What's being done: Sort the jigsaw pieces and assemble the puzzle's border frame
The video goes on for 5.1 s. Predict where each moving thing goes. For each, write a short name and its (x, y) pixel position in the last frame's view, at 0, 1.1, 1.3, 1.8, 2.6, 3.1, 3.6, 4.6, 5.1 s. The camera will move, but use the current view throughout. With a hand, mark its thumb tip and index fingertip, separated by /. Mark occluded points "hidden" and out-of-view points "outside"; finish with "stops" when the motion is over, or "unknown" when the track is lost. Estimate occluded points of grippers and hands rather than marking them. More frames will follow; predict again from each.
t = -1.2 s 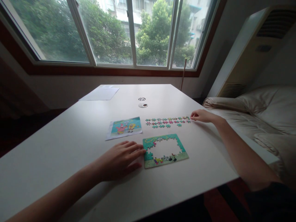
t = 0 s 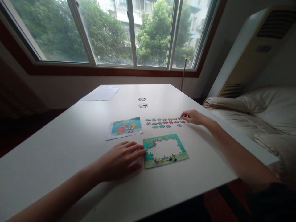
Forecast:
teal and pink jigsaw piece: (160, 123) (160, 123) (160, 128) (165, 145) (164, 146) (161, 150) (149, 151) stops
left hand: (140, 164)/(147, 154) (140, 165)/(147, 154) (140, 165)/(147, 154) (140, 165)/(147, 154) (140, 165)/(147, 154) (140, 166)/(147, 155) (140, 166)/(146, 155) (145, 166)/(149, 155) (146, 170)/(152, 154)
right hand: (182, 119)/(181, 120) (162, 125)/(161, 123) (164, 132)/(158, 128) (167, 149)/(166, 144) (166, 150)/(168, 144) (164, 153)/(163, 149) (150, 150)/(150, 150) (151, 151)/(152, 149) (172, 138)/(172, 138)

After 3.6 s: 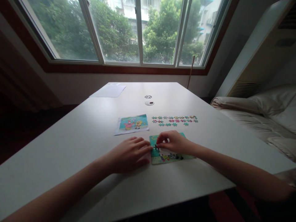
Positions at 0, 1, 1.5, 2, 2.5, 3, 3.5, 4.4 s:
left hand: (148, 161)/(154, 151) (152, 161)/(157, 151) (154, 165)/(160, 150) (154, 167)/(162, 150) (155, 171)/(163, 155) (153, 167)/(160, 151) stops
right hand: (158, 147)/(157, 146) (158, 147)/(159, 145) (180, 136)/(179, 135) (185, 137)/(185, 134) (186, 136)/(186, 134) (190, 119)/(186, 119) (197, 118)/(192, 118) (186, 121)/(186, 121)

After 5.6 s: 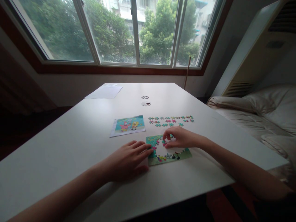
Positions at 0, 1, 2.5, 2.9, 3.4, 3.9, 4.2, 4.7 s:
pink jigsaw piece: (165, 144) (157, 148) (154, 149) (155, 149) stops
left hand: (148, 168)/(155, 152) (147, 169)/(155, 153) (147, 168)/(154, 152) (148, 168)/(155, 153) (150, 167)/(157, 150) (152, 163)/(159, 149) (151, 163)/(159, 150) (149, 164)/(154, 158)
right hand: (166, 147)/(165, 141) (161, 155)/(160, 146) (156, 151)/(157, 147) (159, 149)/(158, 146) (181, 121)/(180, 122) (190, 118)/(189, 118) (192, 118)/(191, 119) (176, 120)/(174, 120)

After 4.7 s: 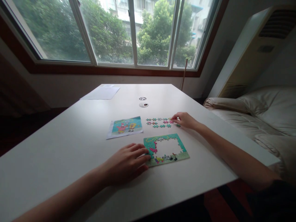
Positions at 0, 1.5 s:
right hand: (173, 121)/(171, 121) (168, 124)/(165, 123)

